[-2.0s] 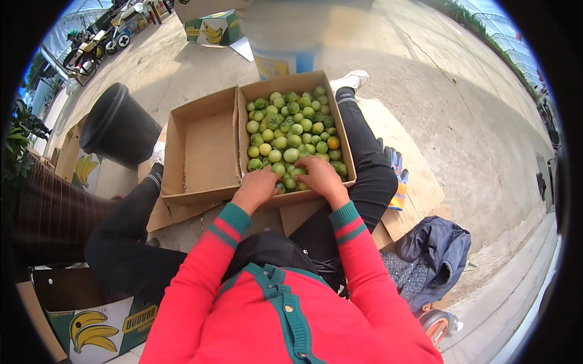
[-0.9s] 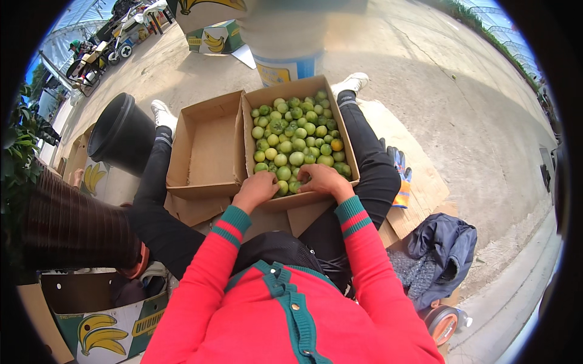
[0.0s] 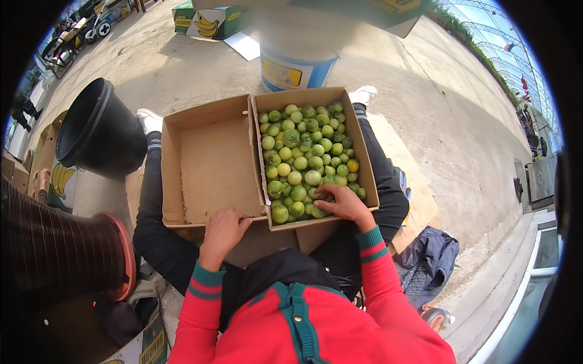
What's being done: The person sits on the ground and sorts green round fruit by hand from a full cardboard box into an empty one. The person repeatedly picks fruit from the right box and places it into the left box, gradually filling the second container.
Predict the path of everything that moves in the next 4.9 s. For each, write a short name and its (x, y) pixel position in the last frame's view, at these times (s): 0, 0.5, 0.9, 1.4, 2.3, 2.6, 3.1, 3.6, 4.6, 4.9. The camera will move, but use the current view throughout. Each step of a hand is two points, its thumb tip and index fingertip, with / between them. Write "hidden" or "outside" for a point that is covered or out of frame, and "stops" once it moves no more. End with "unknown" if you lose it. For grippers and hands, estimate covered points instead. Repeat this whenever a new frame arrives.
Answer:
green fruit with dark top: hidden (227, 186) (225, 184) (183, 158) stops
pale green fruit: hidden hidden (306, 177) (251, 193) (183, 145) stops
yellow-green fruit: hidden hidden hidden hidden (262, 194) (218, 193) (186, 208) stops
large pale green fruit: hidden hidden hidden hidden hidden hidden (280, 154) (222, 191) (197, 152) (197, 152)
round green fruit: hidden hidden hidden hidden hidden hidden hidden hidden (232, 190) (185, 195)
left hand: (249, 221)/(242, 220) (223, 172)/(233, 173) (221, 175)/(225, 174) (262, 193)/(264, 177) (252, 189)/(258, 179) (210, 183)/(217, 182) (217, 182)/(226, 172) (215, 181)/(222, 180) (231, 182)/(233, 176) (221, 182)/(223, 178)
right hand: (316, 204)/(318, 193) (313, 180)/(316, 170) (303, 182)/(308, 172) (259, 208)/(257, 182) (260, 206)/(261, 177) (280, 146)/(283, 128) (278, 162)/(280, 144) (298, 169)/(302, 150) (291, 161)/(288, 145) (304, 157)/(301, 147)

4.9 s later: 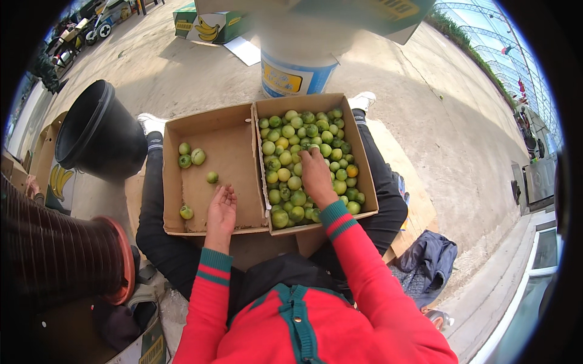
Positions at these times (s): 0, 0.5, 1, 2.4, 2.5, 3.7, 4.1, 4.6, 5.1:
small green fruit: hidden (243, 200) (194, 195) stops
yellow-green fruit: hidden hidden hidden (258, 194) (257, 194) (187, 176) stops
pale yellow fruit: hidden hidden hidden hidden hidden (271, 175) (247, 187) (196, 171) (196, 171)
round green fruit: hidden hidden hidden hidden hidden hidden hidden (272, 173) (244, 194)
left hand: (221, 186)/(223, 183) (239, 191)/(247, 186) (221, 187)/(225, 178) (246, 194)/(254, 183) (247, 195)/(254, 184) (219, 184)/(222, 178) (241, 189)/(249, 184) (206, 186)/(210, 182) (241, 189)/(246, 182)
right hand: (304, 162)/(301, 153) (258, 187)/(255, 175) (298, 173)/(297, 165) (265, 200)/(261, 181) (264, 201)/(258, 183) (271, 181)/(275, 166) (262, 190)/(261, 171) (270, 180)/(274, 165) (259, 195)/(259, 177)

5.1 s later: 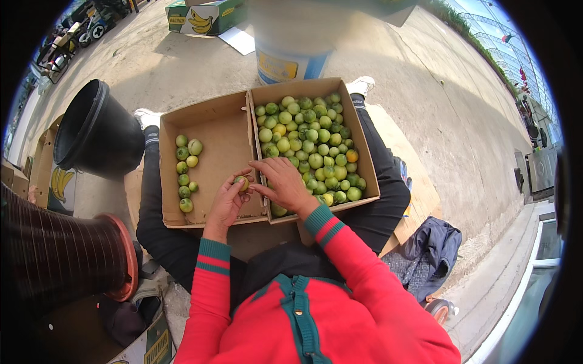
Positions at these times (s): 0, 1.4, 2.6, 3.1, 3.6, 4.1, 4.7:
round green fruit: (240, 183) (192, 175) stops
small pale green fruit: hidden hidden hidden (219, 177) (196, 215) stops
small green fruit: hidden hidden hidden hidden (278, 176) (219, 185) hidden
large green fruit: hidden hidden hidden hidden hidden (279, 207) (287, 166)
left hand: (238, 178)/(243, 171) (205, 176)/(209, 173) (228, 175)/(238, 168) (215, 173)/(221, 170) (235, 175)/(244, 169) (215, 178)/(221, 175) (218, 171)/(232, 168)
right hand: (256, 184)/(255, 165) (283, 182)/(280, 175) (290, 176)/(291, 155) (297, 182)/(300, 172) (277, 182)/(279, 169) (287, 204)/(283, 189) (283, 177)/(290, 158)

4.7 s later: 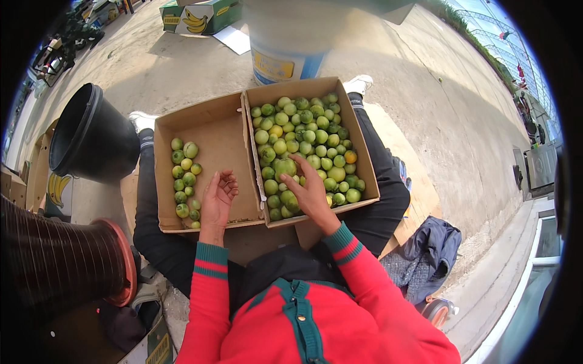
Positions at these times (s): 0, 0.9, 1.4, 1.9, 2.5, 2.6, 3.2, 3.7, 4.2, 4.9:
large green fruit: (285, 168) (202, 195) stops
mottled green fruit: hidden (282, 187) (227, 183) (203, 175) stops
round green fruit: hidden hidden hidden (304, 185) (248, 193) (243, 197) (186, 137) stops
light green fruit: hidden hidden hidden hidden hidden hidden (259, 180) (218, 181) (204, 153) (204, 153)
dark green fruit: hidden hidden hidden hidden hidden hidden hidden hidden (266, 183) (219, 182)
left hand: (215, 174)/(229, 171) (210, 178)/(219, 176) (224, 181)/(228, 174) (210, 177)/(215, 172) (235, 183)/(251, 185) (236, 183)/(249, 187) (229, 182)/(241, 179) (211, 178)/(221, 177) (227, 178)/(241, 178) (212, 180)/(217, 179)
right hand: (281, 180)/(288, 160) (277, 198)/(282, 179) (270, 196)/(273, 177) (298, 193)/(302, 175) (276, 197)/(279, 180) (286, 204)/(292, 193) (255, 193)/(260, 175) (322, 180)/(325, 181) (269, 192)/(273, 174) (320, 200)/(323, 199)

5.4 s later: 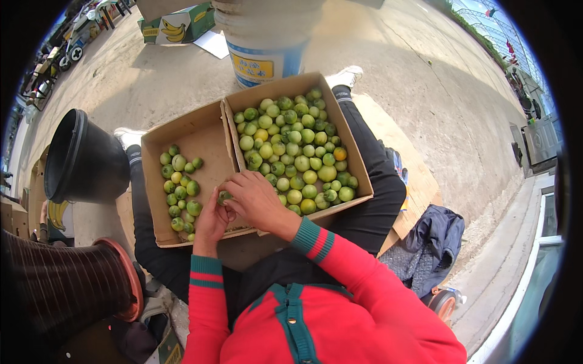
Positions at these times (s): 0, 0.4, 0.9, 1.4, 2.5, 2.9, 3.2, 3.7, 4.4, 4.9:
small yellow fruit: (225, 197) (212, 189) (205, 160) stops
light green fruit: hidden hidden (251, 163) (202, 193) (193, 176) stops
round green fruit: hidden hidden hidden hidden (274, 167) (223, 203) (208, 192) hidden hidden hidden
light green fruit: hidden hidden hidden hidden hidden hidden hidden (224, 203) (224, 172) (224, 172)
yellow-green fruit: hidden hidden hidden hidden hidden hidden hidden hidden (245, 153) (208, 194)
left hand: (215, 188)/(230, 187) (207, 190)/(214, 188) (212, 188)/(223, 181) (203, 190)/(207, 189) (202, 190)/(211, 188) (215, 192)/(224, 190) (203, 191)/(212, 190) (215, 191)/(227, 188) (207, 188)/(218, 186) (204, 191)/(213, 192)
right hand: (231, 199)/(228, 184) (293, 145)/(295, 129) (250, 173)/(252, 157) (279, 167)/(287, 155) (274, 175)/(276, 162) (249, 166)/(246, 149) (282, 154)/(276, 141) (231, 183)/(228, 164) (243, 168)/(245, 146) (255, 171)/(259, 155)

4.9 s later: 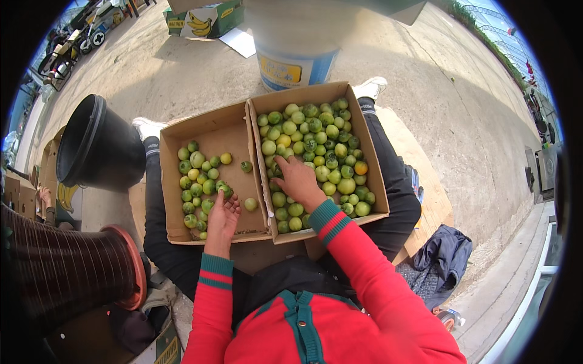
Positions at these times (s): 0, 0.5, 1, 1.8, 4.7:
left hand: (222, 189)/(232, 191) (236, 190)/(243, 181) (229, 189)/(245, 189) (216, 187)/(232, 187) (225, 186)/(236, 183)
right hand: (276, 175)/(282, 160) (248, 201)/(244, 177) (254, 184)/(256, 152) (307, 152)/(307, 141) (340, 178)/(335, 167)

